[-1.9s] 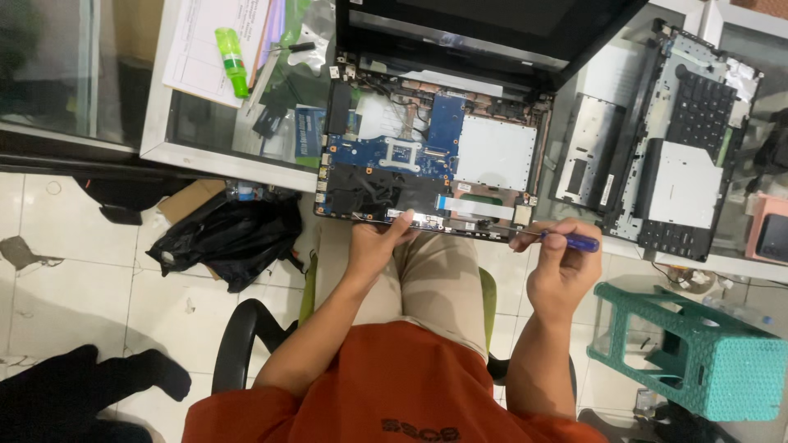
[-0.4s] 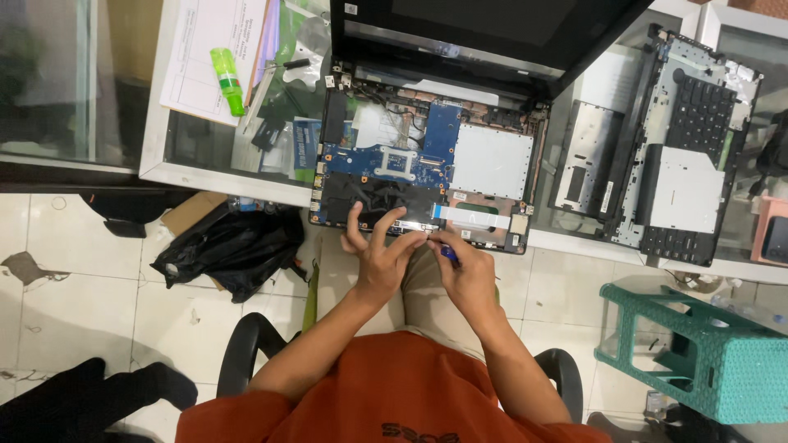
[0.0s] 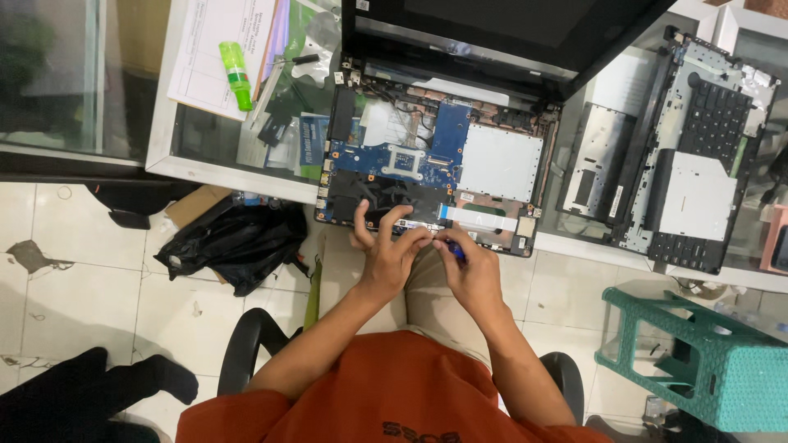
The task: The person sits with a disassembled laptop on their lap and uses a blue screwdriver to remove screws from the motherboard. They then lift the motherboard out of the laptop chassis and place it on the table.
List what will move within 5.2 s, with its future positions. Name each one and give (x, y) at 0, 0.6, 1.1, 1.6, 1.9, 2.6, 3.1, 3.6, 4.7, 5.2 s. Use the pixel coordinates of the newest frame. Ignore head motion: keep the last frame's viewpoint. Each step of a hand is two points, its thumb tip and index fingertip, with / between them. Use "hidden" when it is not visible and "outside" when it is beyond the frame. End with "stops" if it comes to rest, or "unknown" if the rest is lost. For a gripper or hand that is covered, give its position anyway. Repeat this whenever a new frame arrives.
blue-handled screwdriver: (457, 251) (455, 250) (576, 261) (471, 239) (413, 243) (455, 260) (457, 250) (458, 245) (441, 234) (461, 243)
left hand: (427, 239)/(425, 240) (425, 242)/(424, 237) (402, 242)/(390, 232) (367, 243)/(342, 220) (362, 241)/(354, 227) (353, 229)/(338, 197) (353, 233)/(337, 199) (420, 250)/(417, 245) (426, 248)/(422, 229) (426, 244)/(424, 241)
right hand: (436, 244)/(433, 238) (440, 247)/(433, 239) (594, 261)/(586, 239) (444, 240)/(448, 224) (391, 244)/(390, 232) (442, 252)/(435, 238) (441, 249)/(440, 239) (442, 246)/(441, 236) (446, 247)/(453, 231) (442, 250)/(439, 236)

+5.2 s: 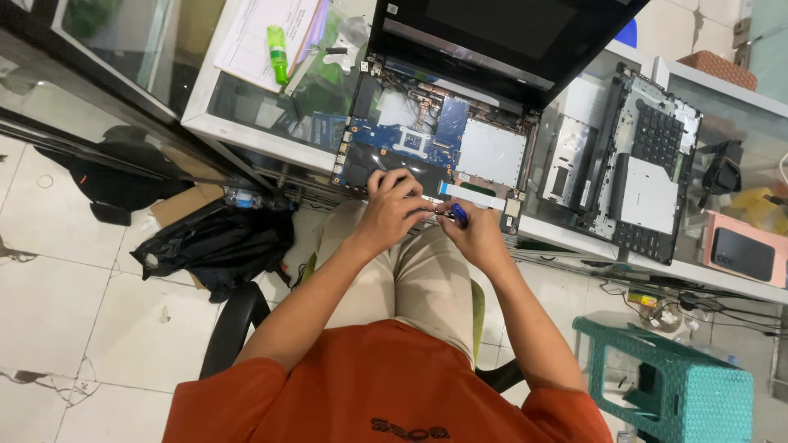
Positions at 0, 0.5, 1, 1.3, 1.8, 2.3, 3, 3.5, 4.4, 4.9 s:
blue-handled screwdriver: (459, 217) (456, 214) (461, 213) (454, 215) (497, 190) (466, 188) (445, 189) (436, 184) (456, 183) (503, 88)
left hand: (430, 212)/(428, 209) (430, 214)/(428, 209) (431, 214)/(425, 208) (429, 212)/(425, 206) (429, 210)/(425, 209) (431, 212)/(427, 207) (430, 211)/(421, 205) (427, 214)/(418, 201) (430, 218)/(426, 209) (303, 141)/(291, 124)
right hand: (442, 222)/(441, 210) (441, 219)/(438, 209) (444, 219)/(440, 207) (439, 216)/(434, 204) (489, 163)/(479, 188) (447, 172)/(448, 193) (419, 189)/(431, 202) (413, 190)/(431, 199) (425, 175)/(430, 192) (506, 76)/(507, 74)

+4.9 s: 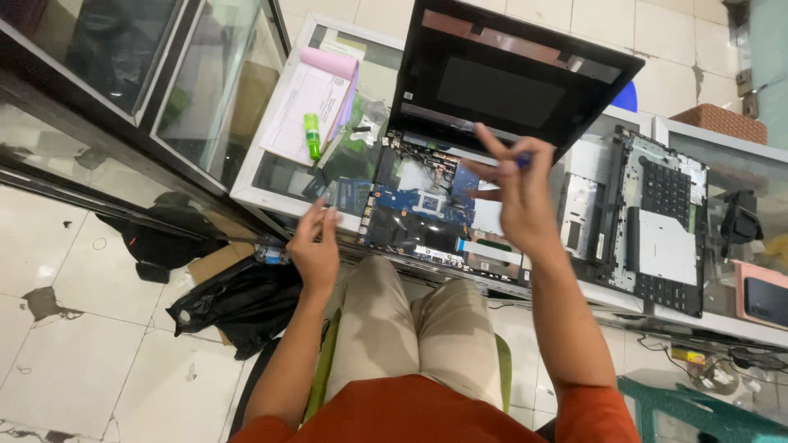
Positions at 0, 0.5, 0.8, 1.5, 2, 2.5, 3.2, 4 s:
blue-handled screwdriver: (505, 170) (413, 158) (410, 161) (396, 164) hidden hidden (398, 165) (440, 164)
left hand: (334, 211)/(324, 198) (388, 219)/(372, 189) (387, 220)/(373, 190) (388, 222)/(374, 191) (369, 192)/(376, 187) (399, 181)/(400, 184) (400, 186)/(388, 183) (389, 216)/(386, 205)
right hand: (507, 161)/(508, 158) (414, 153)/(416, 147) (407, 155)/(409, 151) (376, 169)/(391, 159) (390, 196)/(382, 183) (404, 172)/(395, 168) (400, 174)/(395, 160) (445, 161)/(439, 146)

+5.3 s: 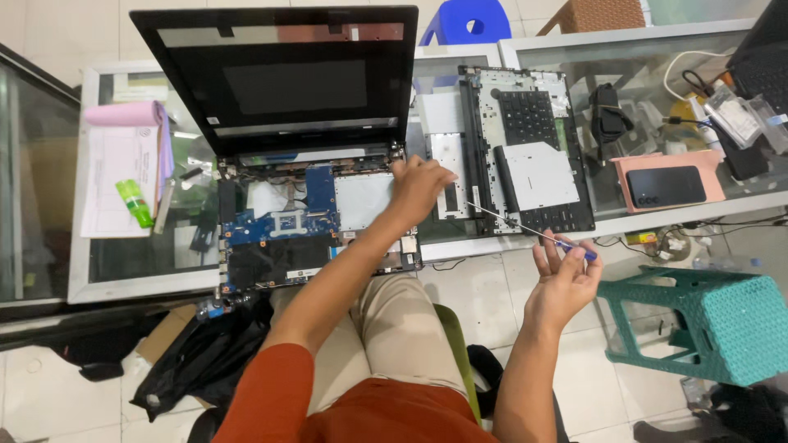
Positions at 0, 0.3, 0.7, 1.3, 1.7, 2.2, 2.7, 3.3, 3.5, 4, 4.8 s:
blue-handled screwdriver: (542, 234) (537, 222) (408, 192) (363, 219) (360, 214) stops
left hand: (454, 179)/(450, 185) (335, 173)/(332, 170) (310, 232)/(288, 213) (326, 250)/(293, 220) (328, 251)/(293, 220) (326, 250)/(292, 222) (326, 249)/(292, 221) (323, 246)/(290, 217) (321, 243)/(289, 214) stops
right hand: (585, 250)/(586, 246) (591, 235)/(588, 227) (389, 204)/(387, 191) (342, 227)/(341, 228) (343, 224)/(335, 221) (349, 223)/(340, 225) (348, 219)/(335, 219) (341, 224)/(349, 221) (341, 225)/(345, 221) stops

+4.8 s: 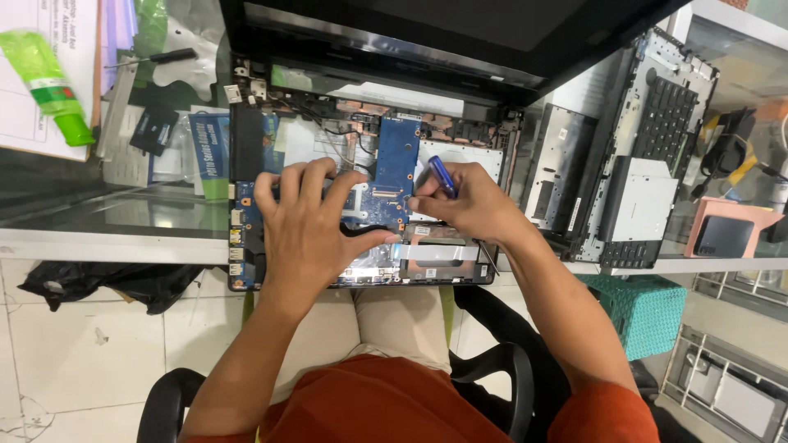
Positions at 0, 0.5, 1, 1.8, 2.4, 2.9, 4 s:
left hand: (393, 239)/(361, 179) (401, 237)/(361, 181) (393, 241)/(359, 181) (394, 243)/(359, 187) (403, 249)/(361, 187) (394, 240)/(362, 187) (384, 225)/(362, 190)
right hand: (411, 204)/(416, 196) (415, 203)/(418, 196) (438, 204)/(426, 201) (433, 207)/(420, 197) (440, 211)/(433, 214) (424, 203)/(425, 215) (441, 208)/(426, 201)

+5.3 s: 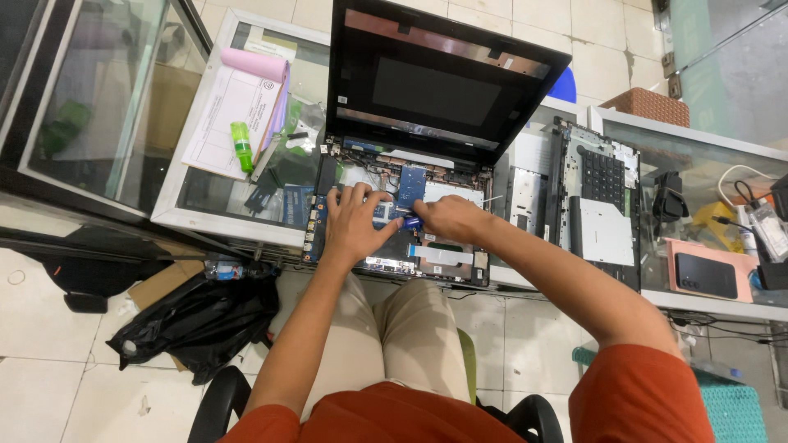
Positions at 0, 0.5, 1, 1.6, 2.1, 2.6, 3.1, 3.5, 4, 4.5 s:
blue-handled screwdriver: (441, 214) (450, 213) (444, 214) (457, 211) (460, 229) (458, 232) (495, 139) (468, 140) stops
right hand: (426, 225)/(422, 216) (433, 221)/(423, 213) (427, 218)/(421, 209) (438, 213)/(425, 202) (443, 238)/(420, 225) (446, 240)/(424, 225) (495, 124)/(504, 109) (469, 127)/(478, 119) stops

